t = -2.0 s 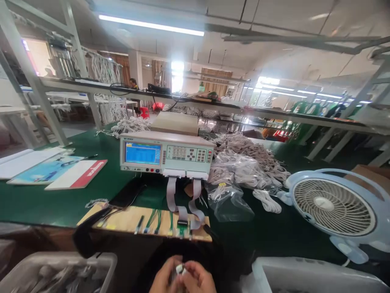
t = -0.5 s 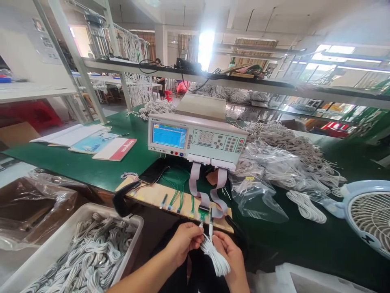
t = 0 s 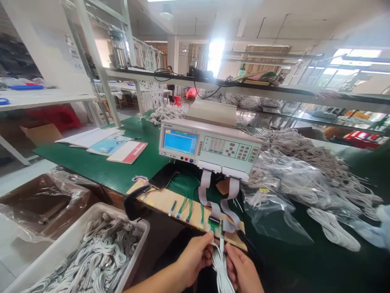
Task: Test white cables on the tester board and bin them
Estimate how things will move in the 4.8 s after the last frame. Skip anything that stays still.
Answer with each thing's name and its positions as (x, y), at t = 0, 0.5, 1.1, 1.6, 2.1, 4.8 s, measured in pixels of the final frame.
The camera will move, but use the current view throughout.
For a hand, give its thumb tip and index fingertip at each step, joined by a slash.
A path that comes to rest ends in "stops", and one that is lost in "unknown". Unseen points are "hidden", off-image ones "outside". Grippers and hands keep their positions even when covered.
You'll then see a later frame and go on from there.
coiled white cable: (222, 270) (218, 262) (219, 271) (213, 285) (217, 286) hidden
left hand: (211, 232)/(218, 244) (212, 230)/(216, 247) (217, 247)/(218, 247) (219, 256)/(221, 254) (218, 253)/(218, 251) unknown
right hand: (225, 243)/(222, 253) (218, 240)/(215, 249) (218, 242)/(217, 253) (227, 265)/(221, 256) (221, 250)/(218, 253) unknown

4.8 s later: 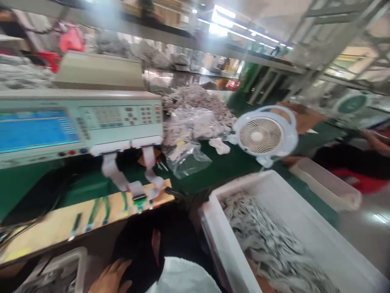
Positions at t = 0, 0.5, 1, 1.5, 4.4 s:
coiled white cable: hidden (236, 218) (145, 246) (143, 250) (146, 239)

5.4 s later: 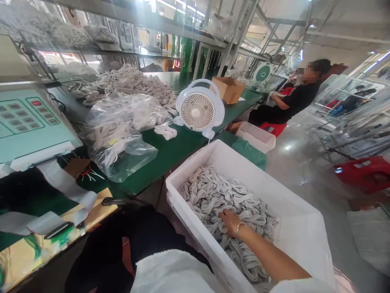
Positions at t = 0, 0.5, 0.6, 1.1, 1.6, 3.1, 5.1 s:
coiled white cable: hidden (226, 206) (214, 192) (76, 278) (84, 270) (76, 255) hidden
coiled white cable: hidden (235, 217) (223, 203) (109, 257) hidden (105, 253) (52, 291)
right hand: (224, 229)/(220, 216) (228, 205)/(225, 196) (220, 193)/(218, 183) (91, 275)/(96, 273) (86, 254)/(91, 255) (66, 249)/(72, 242) (36, 269)/(48, 258)

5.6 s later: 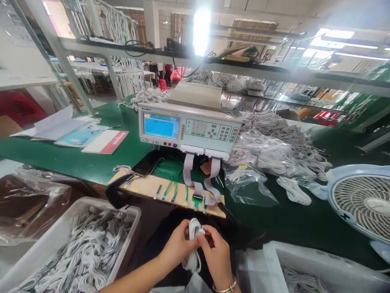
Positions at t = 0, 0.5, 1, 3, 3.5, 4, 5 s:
coiled white cable: (193, 247) (196, 245) (209, 235) hidden hidden hidden hidden
coiled white cable: hidden hidden hidden hidden hidden (286, 287) (199, 243)
coiled white cable: hidden hidden hidden hidden hidden outside (215, 253)
left hand: (203, 240)/(197, 230) (196, 220)/(197, 224) (196, 216)/(194, 220) unknown
right hand: (200, 235)/(201, 230) (204, 227)/(202, 223) (206, 216)/(203, 215) unknown

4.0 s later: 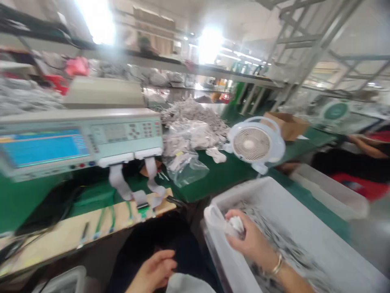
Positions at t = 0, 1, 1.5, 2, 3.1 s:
coiled white cable: (219, 221) (154, 243) (153, 243) (152, 243) (155, 232)
coiled white cable: (236, 227) (172, 239) (171, 238) (170, 236) (171, 241)
right hand: (233, 235)/(227, 219) (161, 240)/(159, 242) unknown

